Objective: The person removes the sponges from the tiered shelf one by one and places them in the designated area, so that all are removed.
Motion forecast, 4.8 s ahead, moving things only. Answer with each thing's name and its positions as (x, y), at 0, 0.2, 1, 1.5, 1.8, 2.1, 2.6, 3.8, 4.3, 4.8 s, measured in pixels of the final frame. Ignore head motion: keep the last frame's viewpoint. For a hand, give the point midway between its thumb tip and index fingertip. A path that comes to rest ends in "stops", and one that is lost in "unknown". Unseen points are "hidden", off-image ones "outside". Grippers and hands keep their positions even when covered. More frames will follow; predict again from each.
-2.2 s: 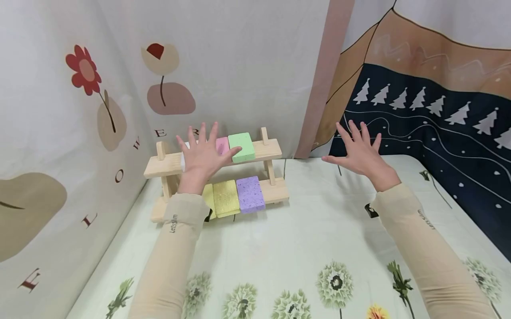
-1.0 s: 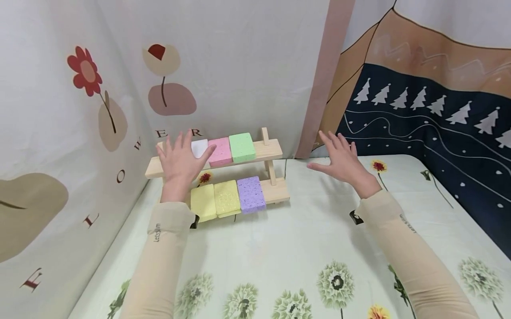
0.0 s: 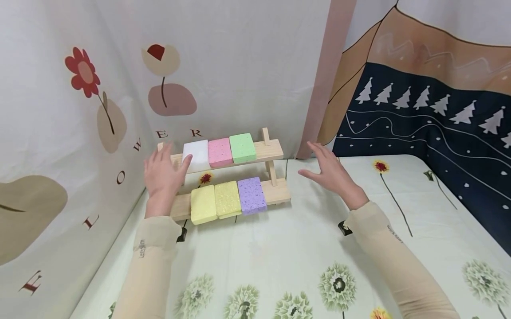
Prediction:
left hand: (172, 148) (168, 154) (148, 179) (145, 193) (149, 204) stops
right hand: (297, 157) (295, 158) (280, 154) (264, 152) (258, 149) (254, 149) (249, 144) (244, 153) (246, 150) (248, 148)

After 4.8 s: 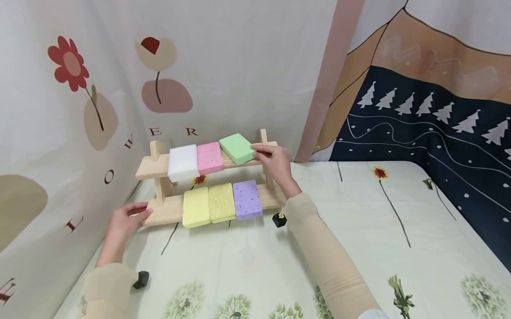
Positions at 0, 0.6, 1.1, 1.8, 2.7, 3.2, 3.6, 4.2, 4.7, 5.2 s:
green sponge: (237, 148) (239, 145) (251, 138) (280, 138) (307, 155) (309, 169) (309, 176) (311, 180) (313, 183) (314, 187)
right hand: (245, 150) (249, 145) (262, 139) (290, 141) (318, 158) (318, 169) (316, 176) (316, 183) (318, 183) (320, 176)

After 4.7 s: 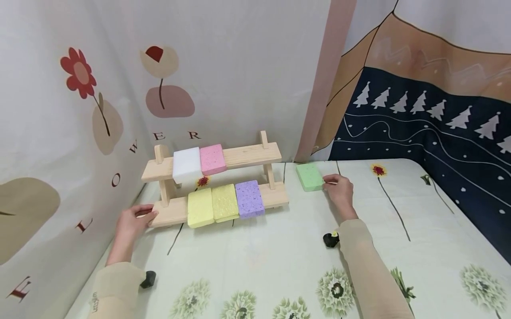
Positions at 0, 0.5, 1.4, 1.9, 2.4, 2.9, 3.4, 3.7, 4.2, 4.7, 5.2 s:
right hand: (318, 181) (319, 175) (311, 164) (300, 161) (287, 161) (270, 160) (254, 161) (246, 163) (236, 164) (225, 167) (218, 166)

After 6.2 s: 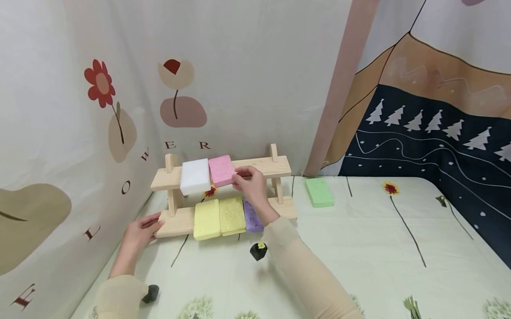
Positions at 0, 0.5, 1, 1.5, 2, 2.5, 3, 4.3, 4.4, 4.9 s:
pink sponge: (222, 170) (226, 169) (233, 167) (247, 164) (262, 165) (279, 162) (299, 161) (328, 173) (330, 175) (338, 182)
right hand: (226, 173) (231, 173) (239, 171) (253, 170) (269, 170) (288, 167) (308, 167) (336, 180) (339, 181) (347, 189)

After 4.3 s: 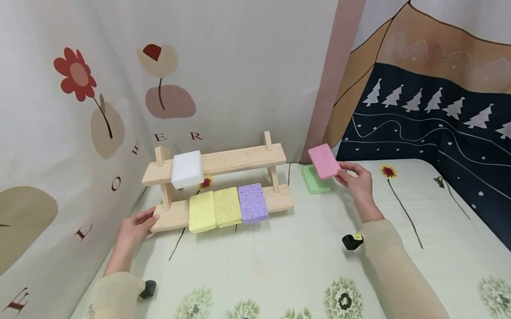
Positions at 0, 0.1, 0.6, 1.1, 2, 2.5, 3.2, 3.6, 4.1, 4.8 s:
pink sponge: (324, 161) (327, 163) (335, 169) (337, 174) (335, 174) (334, 175) stops
right hand: (333, 167) (335, 169) (344, 176) (345, 179) (344, 180) (344, 180) (342, 181) (344, 174) (330, 160) (294, 153)

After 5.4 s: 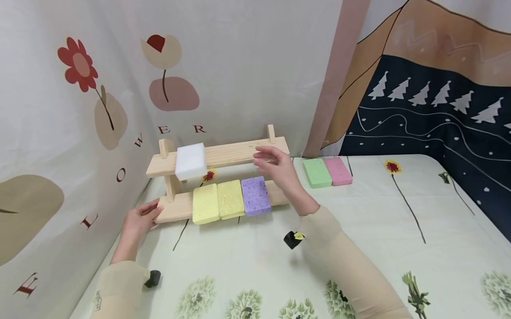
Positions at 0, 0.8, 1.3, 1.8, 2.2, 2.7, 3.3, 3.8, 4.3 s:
white sponge: (191, 161) (191, 161) (191, 161) (188, 160) (192, 159) (206, 159) (226, 159) (247, 160) (270, 156)
right hand: (248, 154) (205, 156) (199, 156) (199, 158) (201, 161) (216, 162) (238, 162) (259, 163) (283, 160)

